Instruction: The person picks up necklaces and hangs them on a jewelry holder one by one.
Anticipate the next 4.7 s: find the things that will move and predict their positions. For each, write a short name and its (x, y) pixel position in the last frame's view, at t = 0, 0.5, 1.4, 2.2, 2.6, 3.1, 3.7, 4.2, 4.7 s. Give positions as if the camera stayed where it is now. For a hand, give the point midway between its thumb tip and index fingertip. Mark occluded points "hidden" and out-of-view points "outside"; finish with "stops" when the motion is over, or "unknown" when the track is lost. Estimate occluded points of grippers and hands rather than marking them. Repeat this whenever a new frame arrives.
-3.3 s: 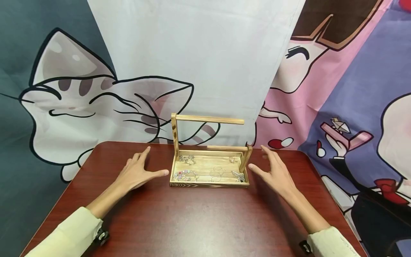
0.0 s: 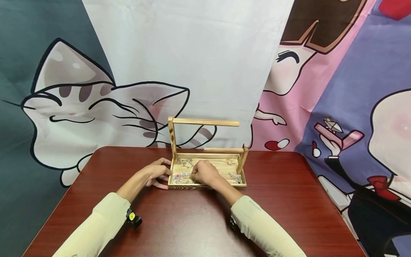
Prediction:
colorful beaded necklace: (182, 178) (183, 177) (187, 174) (196, 166) (204, 157) (212, 147) (219, 135) (227, 123) (240, 114)
right hand: (190, 179) (191, 177) (190, 171) (197, 153) (205, 141) (215, 126) (224, 111) (232, 97) (246, 85)

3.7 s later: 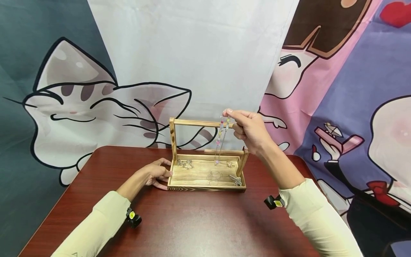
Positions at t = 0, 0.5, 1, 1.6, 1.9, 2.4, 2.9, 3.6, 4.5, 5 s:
colorful beaded necklace: (221, 137) (229, 125) (241, 116) (246, 118) (242, 121) (234, 127) (224, 132) (212, 135) (193, 139) (186, 139)
right hand: (226, 113) (234, 99) (248, 88) (252, 89) (248, 95) (239, 102) (228, 107) (212, 112) (190, 118) (179, 122)

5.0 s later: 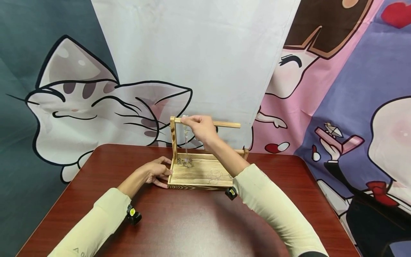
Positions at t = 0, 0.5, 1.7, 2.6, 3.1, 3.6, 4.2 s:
silver link chain necklace: (186, 163) (186, 163) (186, 163) (186, 162) (188, 164) (193, 166) (194, 166)
right hand: (180, 121) (177, 127) (182, 157) (181, 172) (186, 176) (200, 176) (200, 174)

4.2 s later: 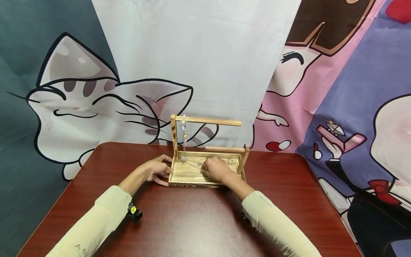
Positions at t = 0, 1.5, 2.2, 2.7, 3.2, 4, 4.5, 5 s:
silver link chain necklace: (195, 164) (196, 165) (198, 165) (211, 156) (221, 150) (228, 138) (234, 132) (240, 122)
right hand: (200, 172) (201, 162) (206, 149) (218, 137) (226, 128) (235, 113) (242, 102) (250, 88)

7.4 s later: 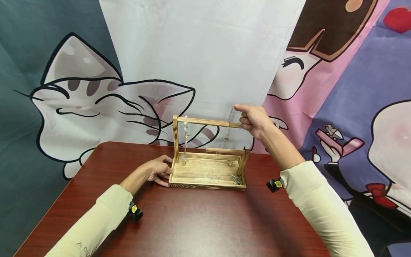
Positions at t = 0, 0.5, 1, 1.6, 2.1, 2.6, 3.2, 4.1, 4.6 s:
silver link chain necklace: (228, 133) (218, 136) (208, 139) (196, 140) stops
right hand: (234, 107) (222, 111) (210, 116) (198, 120) (196, 122) (197, 132) (199, 150) (214, 170) (220, 172)

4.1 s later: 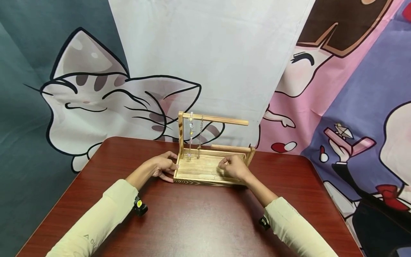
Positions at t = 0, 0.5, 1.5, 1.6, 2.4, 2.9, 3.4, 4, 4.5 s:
thin delicate chain necklace: (222, 174) (222, 174) (223, 173) (223, 173) (226, 169) (227, 167) (232, 160) (238, 147) (243, 134)
right hand: (219, 167) (224, 169) (226, 166) (225, 164) (233, 158) (232, 156) (239, 146) (246, 128) (253, 115)

